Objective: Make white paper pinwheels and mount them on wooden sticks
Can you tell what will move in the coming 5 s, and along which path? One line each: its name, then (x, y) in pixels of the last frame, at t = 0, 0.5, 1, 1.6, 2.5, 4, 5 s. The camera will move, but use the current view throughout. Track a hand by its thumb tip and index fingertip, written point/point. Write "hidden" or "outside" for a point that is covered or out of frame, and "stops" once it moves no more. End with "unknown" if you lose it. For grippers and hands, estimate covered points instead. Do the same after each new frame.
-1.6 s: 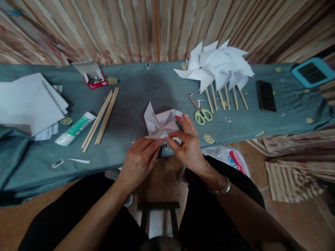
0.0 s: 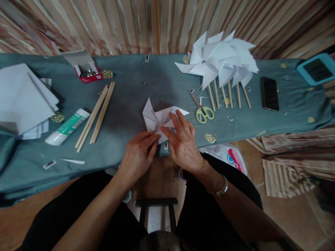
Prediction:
white paper pinwheel: (160, 123) (160, 124) (158, 121) (157, 122) (154, 138) (145, 141) (125, 128)
left hand: (156, 141)/(162, 138) (154, 137)/(157, 133) (139, 132)/(132, 118) (127, 127)/(145, 130) (142, 133)/(150, 131) (154, 148)/(148, 140) (127, 135)/(121, 126)
right hand: (170, 138)/(161, 130) (166, 142)/(159, 130) (162, 135)/(159, 132) (164, 132)/(160, 131) (162, 147)/(158, 144) (159, 157)/(152, 152) (157, 136)/(147, 125)

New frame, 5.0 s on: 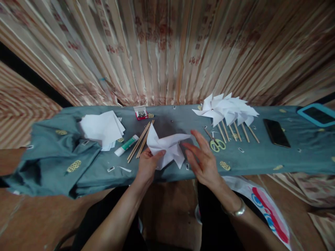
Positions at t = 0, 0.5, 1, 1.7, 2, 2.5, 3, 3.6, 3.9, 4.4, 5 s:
white paper pinwheel: (167, 147) (122, 135) (93, 134) (96, 134) (102, 134) (107, 133) (109, 132) (116, 131) (139, 134) (163, 133) (164, 133)
small metal thumbtack: hidden hidden hidden hidden hidden hidden hidden (152, 118) (173, 138) (188, 139) (188, 143)
left hand: (169, 151)/(163, 146) (125, 137)/(118, 137) (99, 138)/(94, 137) (101, 139)/(94, 139) (105, 139)/(100, 138) (109, 139)/(105, 136) (112, 137)/(107, 132) (120, 135)/(115, 133) (141, 137)/(137, 134) (165, 136)/(159, 135) (169, 136)/(162, 133)
right hand: (187, 153)/(182, 146) (162, 138)/(159, 139) (142, 113)/(141, 114) (143, 113)/(143, 112) (143, 113)/(142, 111) (142, 113)/(142, 112) (142, 114)/(138, 115) (151, 114)/(151, 118) (172, 134)/(174, 136) (188, 140)/(189, 138) (189, 146)/(186, 146)

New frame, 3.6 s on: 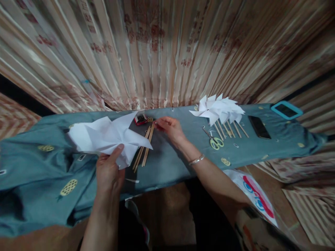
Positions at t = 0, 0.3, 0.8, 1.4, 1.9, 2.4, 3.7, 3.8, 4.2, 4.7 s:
white paper pinwheel: (121, 140) (147, 141) (171, 138) (172, 137) (172, 137) (175, 137) (184, 141) stops
small metal thumbtack: (155, 123) (180, 141) (192, 140) (192, 144) hidden hidden (188, 145) stops
left hand: (125, 144)/(119, 143) (150, 144)/(144, 141) (174, 140)/(166, 139) (177, 139)/(169, 137) (176, 139)/(168, 135) (180, 140)/(172, 136) (189, 145)/(183, 141) stops
right hand: (155, 118)/(154, 123) (180, 138)/(181, 139) (193, 141)/(193, 140) (194, 147)/(191, 147) (195, 151)/(190, 151) (198, 151)/(195, 152) (190, 146)/(189, 148) stops

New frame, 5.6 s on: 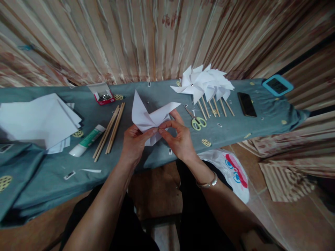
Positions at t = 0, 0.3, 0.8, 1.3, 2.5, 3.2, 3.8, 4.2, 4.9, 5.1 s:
white paper pinwheel: (154, 123) (154, 123) (154, 124) (154, 124) (153, 125) (153, 123) (145, 119) (137, 116) (146, 119) (148, 119)
left hand: (159, 129)/(154, 122) (159, 128)/(153, 123) (159, 130)/(154, 124) (159, 130)/(153, 125) (158, 129)/(152, 126) (155, 126)/(151, 123) (148, 121)/(141, 117) (138, 118)/(132, 116) (149, 122)/(144, 119) (150, 122)/(145, 120)
right hand: (160, 129)/(160, 131) (161, 129)/(166, 118) (158, 130)/(174, 108) (160, 131)/(170, 110) (158, 132)/(163, 116) (158, 132)/(162, 114) (159, 139)/(164, 122) (161, 139)/(161, 129) (166, 132)/(161, 123) (160, 139)/(151, 132)

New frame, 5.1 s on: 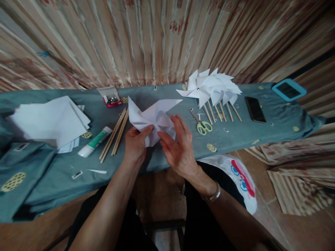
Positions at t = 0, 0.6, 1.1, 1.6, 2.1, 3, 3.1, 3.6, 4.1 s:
white paper pinwheel: (154, 123) (158, 125) (159, 126) (156, 124) (139, 118) (146, 122) (147, 122) (157, 123) (163, 127)
left hand: (156, 126)/(151, 123) (162, 127)/(156, 125) (163, 129)/(157, 125) (159, 127)/(152, 124) (145, 121)/(136, 120) (150, 125)/(142, 121) (150, 126)/(143, 121) (159, 127)/(154, 123) (164, 130)/(160, 125)
right hand: (165, 143)/(157, 136) (166, 136)/(164, 136) (167, 136)/(165, 136) (171, 133)/(168, 133) (171, 138)/(167, 135) (170, 144)/(165, 142) (169, 144)/(163, 142) (171, 137)/(166, 136) (176, 139)/(170, 140)

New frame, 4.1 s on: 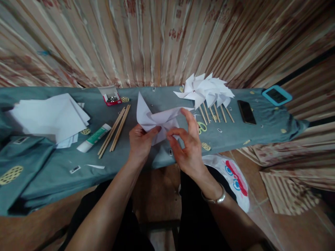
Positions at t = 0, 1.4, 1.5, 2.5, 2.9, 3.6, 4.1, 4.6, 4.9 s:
white paper pinwheel: (160, 124) (164, 126) stops
left hand: (161, 128)/(158, 123) (167, 131)/(164, 127) (167, 131)/(164, 127) (167, 131)/(164, 127) (167, 131)/(163, 127) stops

